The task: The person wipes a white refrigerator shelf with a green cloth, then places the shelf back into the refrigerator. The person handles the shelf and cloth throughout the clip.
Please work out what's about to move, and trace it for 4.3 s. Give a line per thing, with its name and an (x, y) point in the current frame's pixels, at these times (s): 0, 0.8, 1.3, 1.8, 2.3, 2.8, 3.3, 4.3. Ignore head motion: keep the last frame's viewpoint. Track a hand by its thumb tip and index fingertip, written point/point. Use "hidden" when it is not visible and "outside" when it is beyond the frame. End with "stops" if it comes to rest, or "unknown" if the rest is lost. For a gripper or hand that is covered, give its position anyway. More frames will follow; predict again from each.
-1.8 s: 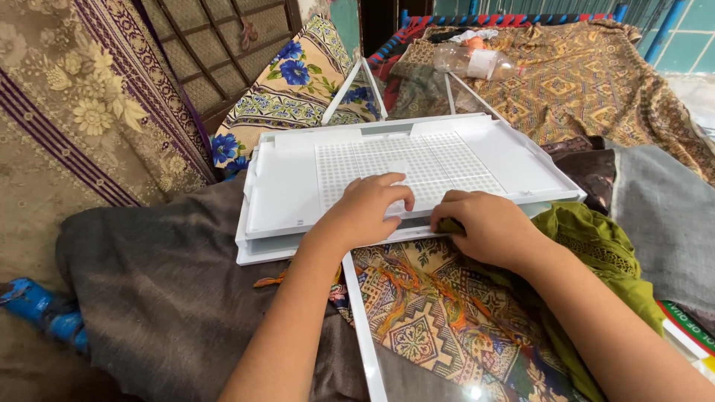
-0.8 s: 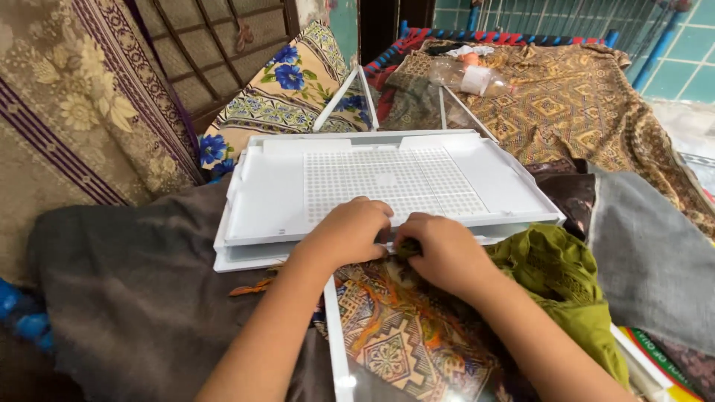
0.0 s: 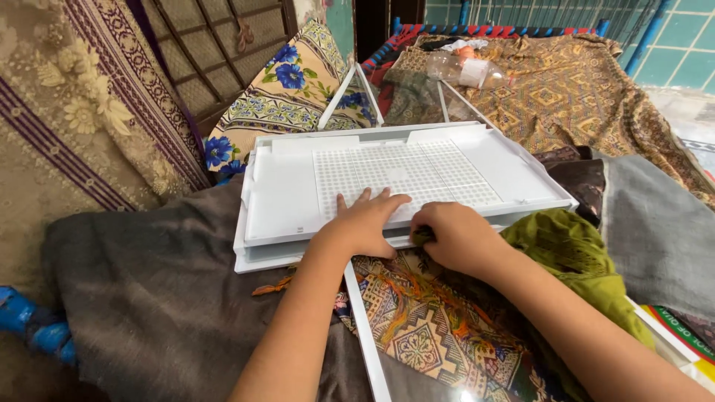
olive green cloth: (564, 259) (554, 262) (549, 258) (498, 254) (484, 246) (467, 233) (459, 234) (487, 251)
left hand: (390, 262)/(409, 197) (388, 259)/(405, 200) (388, 256)/(402, 201) (416, 237)/(416, 192) (423, 223)/(419, 175) (378, 161)/(400, 158) (367, 159)/(369, 154) (429, 167)/(422, 150)
right hand: (428, 246)/(416, 234) (437, 237)/(426, 220) (426, 235)/(419, 222) (446, 203)/(439, 205) (462, 173)/(453, 162) (459, 153)/(462, 141) (433, 184)/(432, 177) (447, 178)/(453, 111)

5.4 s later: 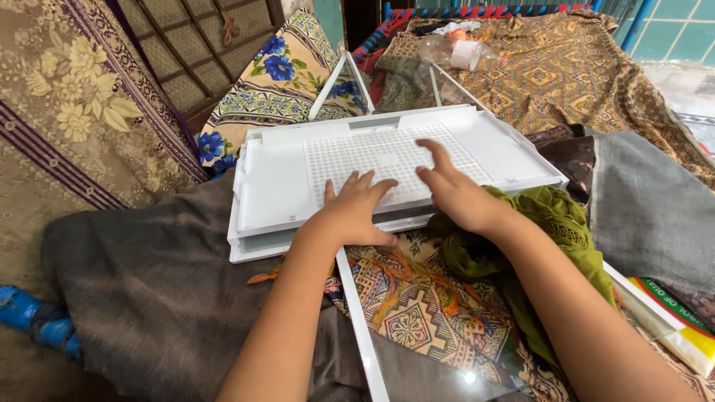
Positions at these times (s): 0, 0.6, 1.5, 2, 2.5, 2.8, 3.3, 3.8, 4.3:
olive green cloth: (542, 234) (542, 234) (542, 234) (542, 234) (542, 234) (542, 234) (542, 234) (535, 238) (526, 263)
left hand: (391, 249)/(395, 182) (383, 243)/(381, 184) (386, 244)/(385, 186) (384, 242)/(385, 187) (381, 228)/(384, 178) (384, 229)/(384, 184) (392, 242)/(389, 191) (421, 210)/(417, 207) (424, 199)/(416, 195)
right hand: (422, 169)/(421, 145) (413, 176)/(416, 150) (403, 183)/(412, 158) (395, 191)/(404, 168) (374, 210)/(377, 179) (371, 211)/(372, 186) (449, 162)/(440, 161) (454, 157)/(445, 156) (431, 189)/(434, 198)

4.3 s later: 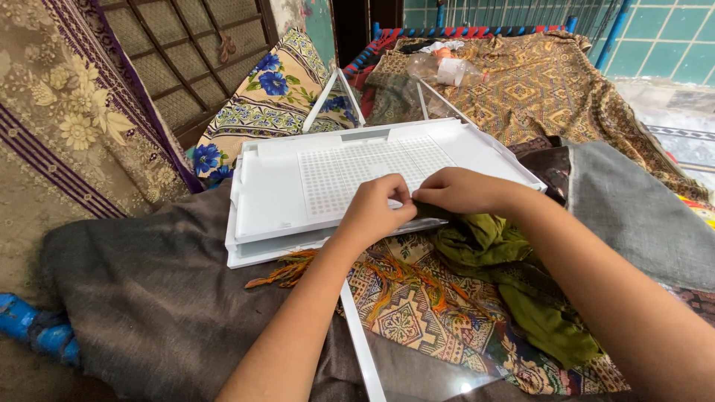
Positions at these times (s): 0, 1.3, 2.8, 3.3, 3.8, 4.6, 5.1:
olive green cloth: (508, 262) (533, 237) (559, 236) (554, 243) (554, 244) (556, 237) (560, 240)
left hand: (413, 205)/(406, 200) (383, 244)/(398, 203) (402, 232)/(407, 217) (397, 229)/(403, 222) (395, 230)/(402, 222) (409, 219)/(408, 220) (420, 222)/(425, 207)
right hand: (420, 196)/(423, 205) (432, 245)/(407, 229) (449, 231)/(435, 215) (432, 243)/(423, 228) (437, 241)/(433, 233) (451, 208)/(451, 192) (453, 205)/(451, 191)

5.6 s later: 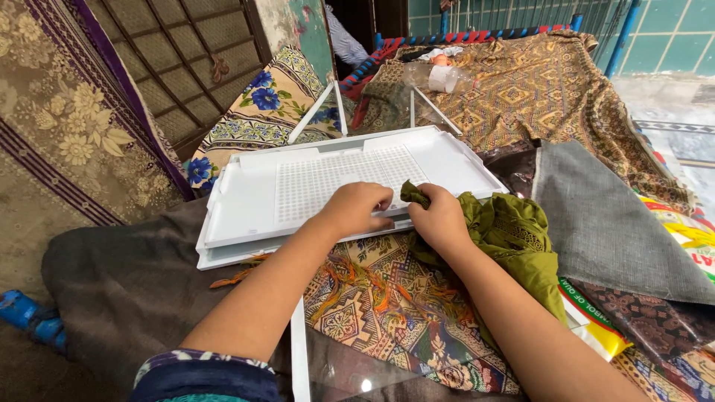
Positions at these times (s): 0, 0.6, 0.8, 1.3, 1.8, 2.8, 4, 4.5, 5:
olive green cloth: (508, 243) (502, 244) (502, 246) (502, 242) (510, 243) (501, 242) (500, 277) (499, 261) (526, 256)
left hand: (388, 226)/(380, 208) (375, 207)/(375, 206) (368, 217)/(377, 208) (338, 238)/(365, 210) (340, 223)/(363, 193) (366, 236)/(368, 203) (367, 227)/(366, 210) (364, 227)/(364, 210) (374, 227)/(380, 217)
right hand: (412, 205)/(415, 194) (390, 239)/(385, 229) (391, 241)/(385, 228) (392, 239)/(382, 227) (401, 225)/(396, 214) (378, 235)/(385, 220) (392, 227)/(380, 205) (386, 224)/(385, 205) (443, 214)/(437, 207)

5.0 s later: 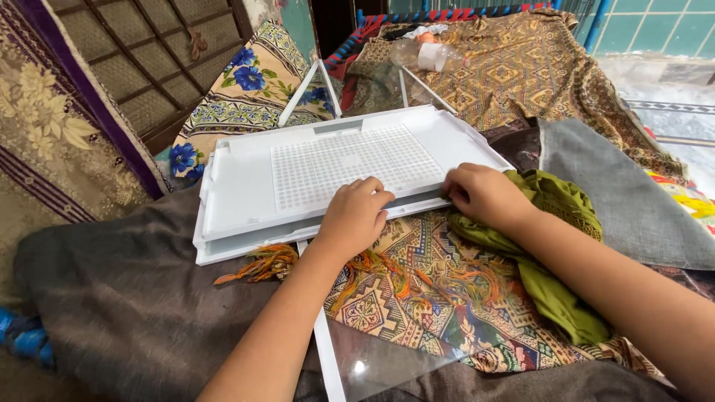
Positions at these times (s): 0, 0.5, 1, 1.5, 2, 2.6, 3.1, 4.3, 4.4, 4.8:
olive green cloth: (542, 234) (549, 231) (562, 237) (551, 236) (558, 238) (563, 236) (594, 241) (594, 236) (595, 234) (580, 232)
left hand: (385, 213)/(391, 202) (386, 218)/(381, 218) (372, 225)/(368, 225) (382, 226)/(392, 210) (386, 223)/(384, 222) (383, 223)/(376, 224) (394, 222)/(387, 212) (390, 225)/(413, 208) (386, 224)/(402, 211) (320, 183)/(334, 179)
right hand: (454, 196)/(449, 189) (442, 200)/(437, 190) (464, 216)/(457, 205) (419, 228)/(403, 216) (437, 221)/(441, 214) (451, 215)/(445, 210) (518, 200)/(507, 194) (496, 212)/(498, 207) (488, 214)/(483, 206) (423, 206)/(415, 195)

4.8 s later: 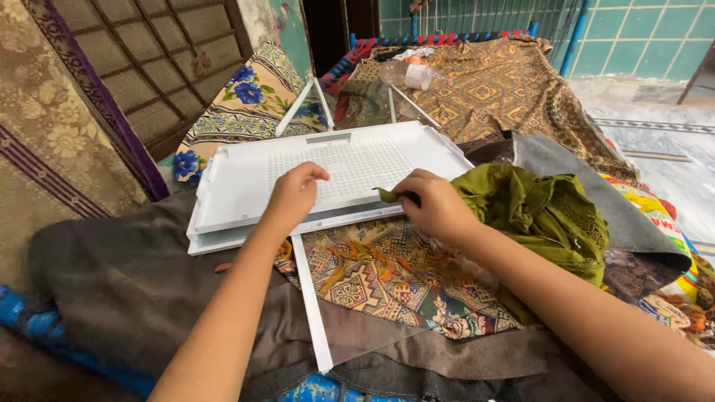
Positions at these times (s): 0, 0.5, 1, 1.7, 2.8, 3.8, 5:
white plastic refrigerator shelf: (332, 181) (331, 178) (329, 176) (331, 175) (329, 167) (384, 135) (358, 146)
olive green cloth: (536, 221) (474, 222) (475, 223) (467, 221) (460, 198) (451, 207) (451, 207)
left hand: (313, 183)/(325, 180) (257, 204)/(264, 205) (262, 203)/(265, 202) (233, 200)/(239, 196) (283, 221)/(262, 179) (271, 151)/(278, 136) (261, 160)/(274, 145)
right hand: (403, 201)/(396, 192) (314, 231)/(313, 227) (323, 242)/(308, 231) (293, 241)/(281, 234) (325, 217)/(299, 180) (340, 167)/(327, 101) (384, 168)/(360, 123)

